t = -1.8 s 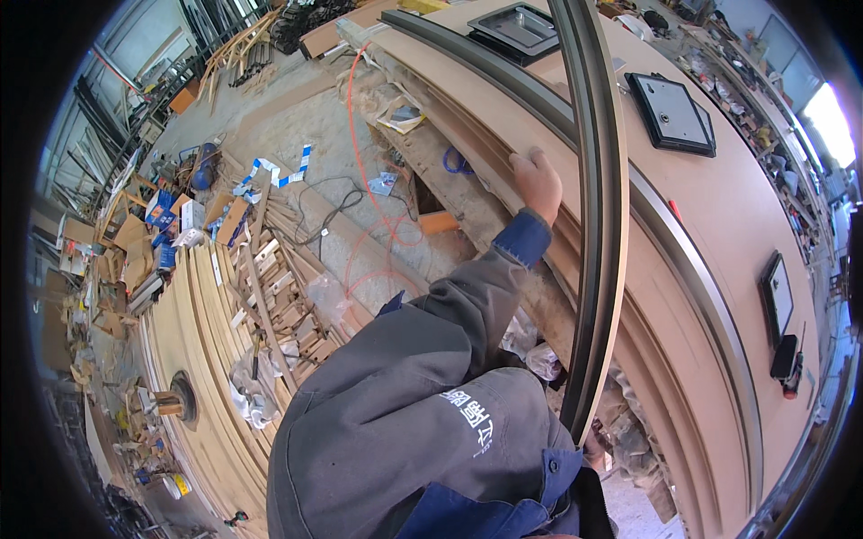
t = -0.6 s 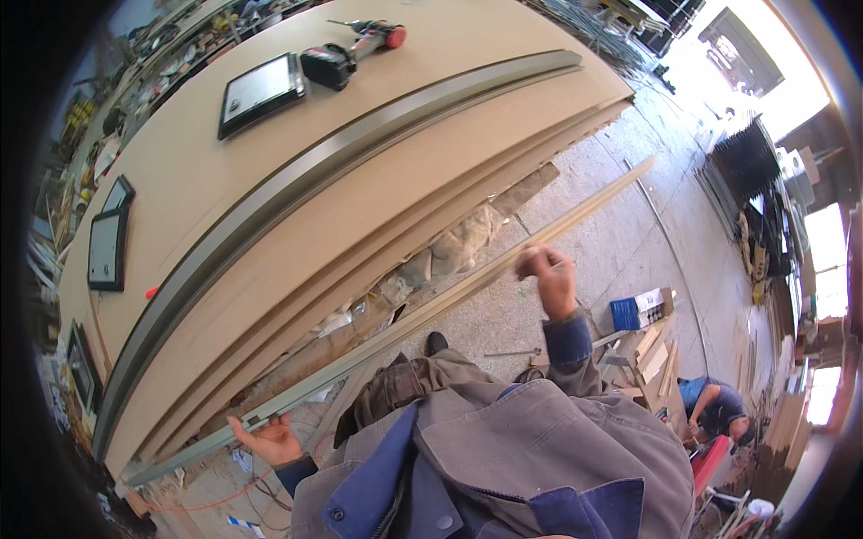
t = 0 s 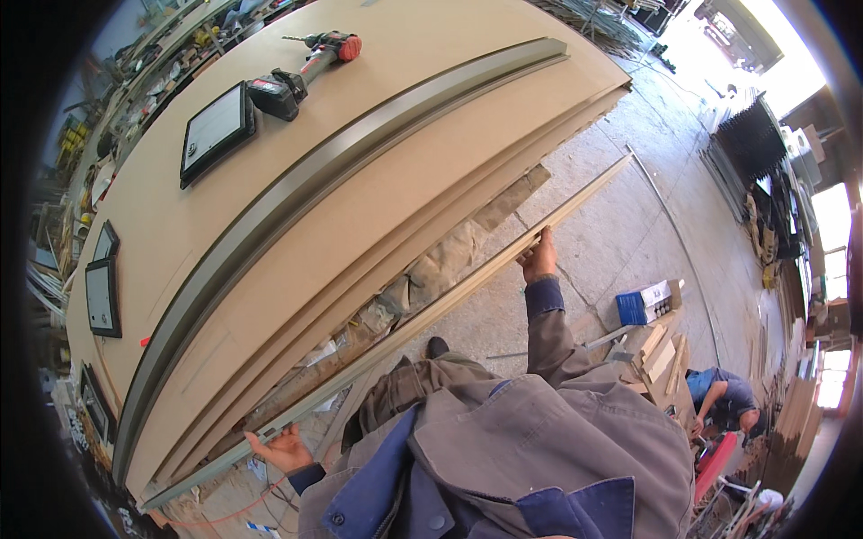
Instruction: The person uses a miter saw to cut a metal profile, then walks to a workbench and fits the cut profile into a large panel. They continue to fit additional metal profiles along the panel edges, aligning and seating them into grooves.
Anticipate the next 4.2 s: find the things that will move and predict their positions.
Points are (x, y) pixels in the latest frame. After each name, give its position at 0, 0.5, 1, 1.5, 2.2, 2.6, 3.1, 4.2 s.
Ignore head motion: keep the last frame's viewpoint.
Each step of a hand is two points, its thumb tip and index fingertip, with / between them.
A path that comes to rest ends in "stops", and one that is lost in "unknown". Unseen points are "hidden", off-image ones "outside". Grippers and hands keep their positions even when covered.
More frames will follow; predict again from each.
long grey metal edge profile: (402, 334) (401, 284) (403, 267) (398, 259) (334, 313) (335, 313) (389, 274) (536, 151)
left hand: (246, 434)/(256, 413) (255, 407)/(266, 383) (247, 396)/(262, 375) (243, 385)/(260, 371) (257, 366)/(275, 358) (256, 366)/(273, 351) (247, 384)/(258, 369) (537, 137)/(550, 159)
right hand: (548, 225)/(532, 227) (539, 159)/(526, 161) (538, 150)/(526, 152) (529, 145)/(521, 153) (545, 149)/(538, 149) (542, 136)/(531, 143) (533, 150)/(523, 156) (661, 134)/(652, 138)

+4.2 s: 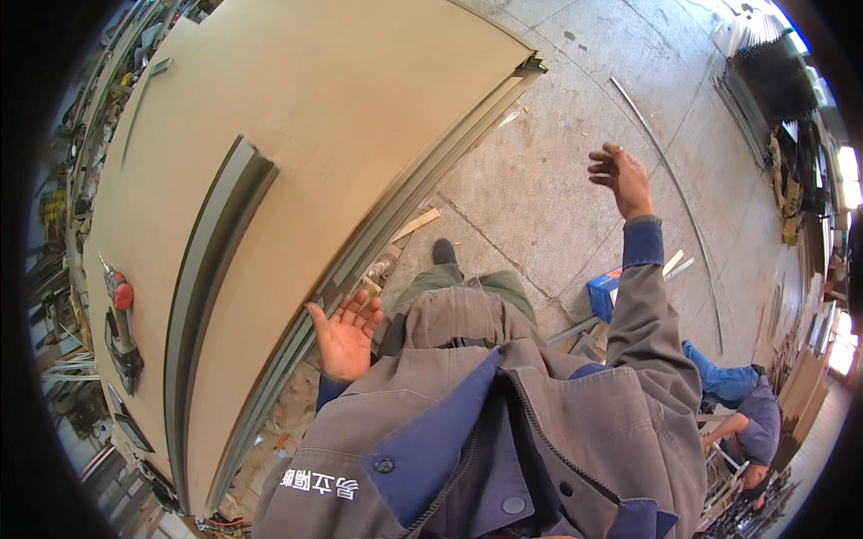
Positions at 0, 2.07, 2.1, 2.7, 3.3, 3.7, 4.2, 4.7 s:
long grey metal edge profile: (307, 330) (343, 289) (343, 288) (341, 288) stops
left hand: (306, 307)/(352, 299) (322, 285)/(355, 261) (322, 286)/(355, 261) (319, 286)/(350, 263) (320, 284)/(347, 262) (326, 273)/(354, 255) (320, 278)/(349, 256) (318, 274)/(351, 257)
right hand: (614, 146)/(599, 148) (487, 50)/(479, 62) (487, 51)/(479, 62) (491, 55)/(477, 52) stops

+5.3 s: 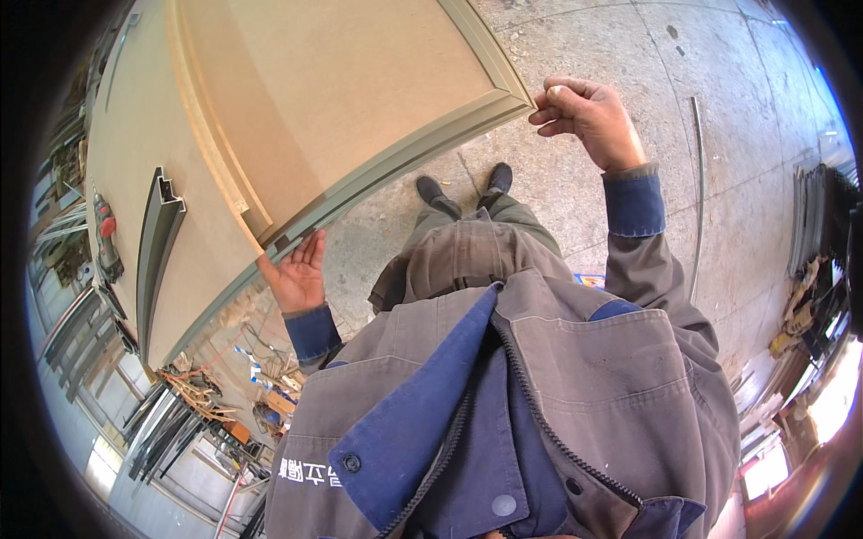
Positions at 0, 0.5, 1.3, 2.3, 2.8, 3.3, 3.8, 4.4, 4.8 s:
left hand: (254, 251)/(298, 227) (252, 252)/(299, 230) (256, 252)/(291, 230) (256, 252)/(291, 231) (258, 251)/(287, 229) (261, 251)/(291, 231) (262, 248)/(297, 226) (256, 249)/(289, 227) (250, 256)/(285, 239)
right hand: (554, 87)/(540, 85) (536, 92)/(530, 93) (532, 95)/(530, 102) (531, 87)/(522, 99) (530, 90)/(523, 98) (529, 93)/(524, 101) (532, 90)/(527, 97) (524, 87)/(528, 102) (510, 91)/(515, 103)

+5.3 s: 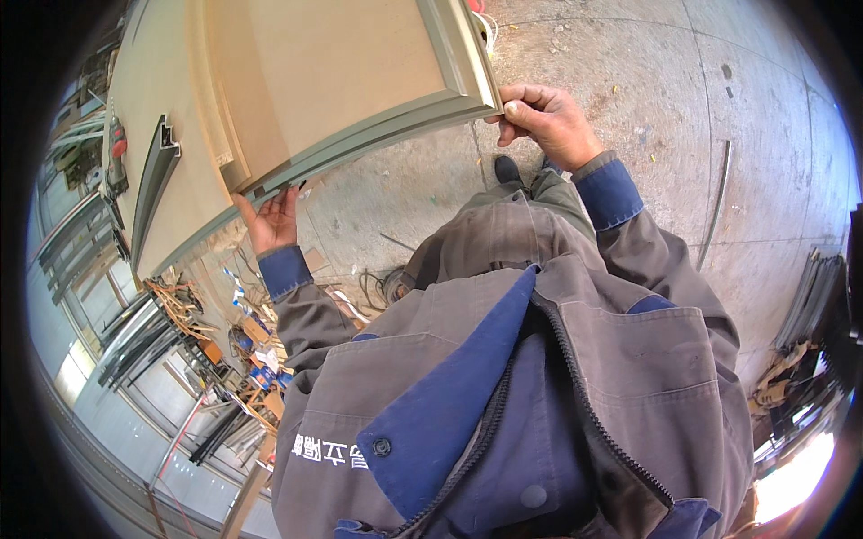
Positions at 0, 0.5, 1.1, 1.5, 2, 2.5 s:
right hand: (506, 106)/(488, 102) (505, 117)/(497, 102) (508, 120)/(502, 105) (513, 116)/(507, 110) (523, 71)/(515, 70) (481, 50)/(487, 51)

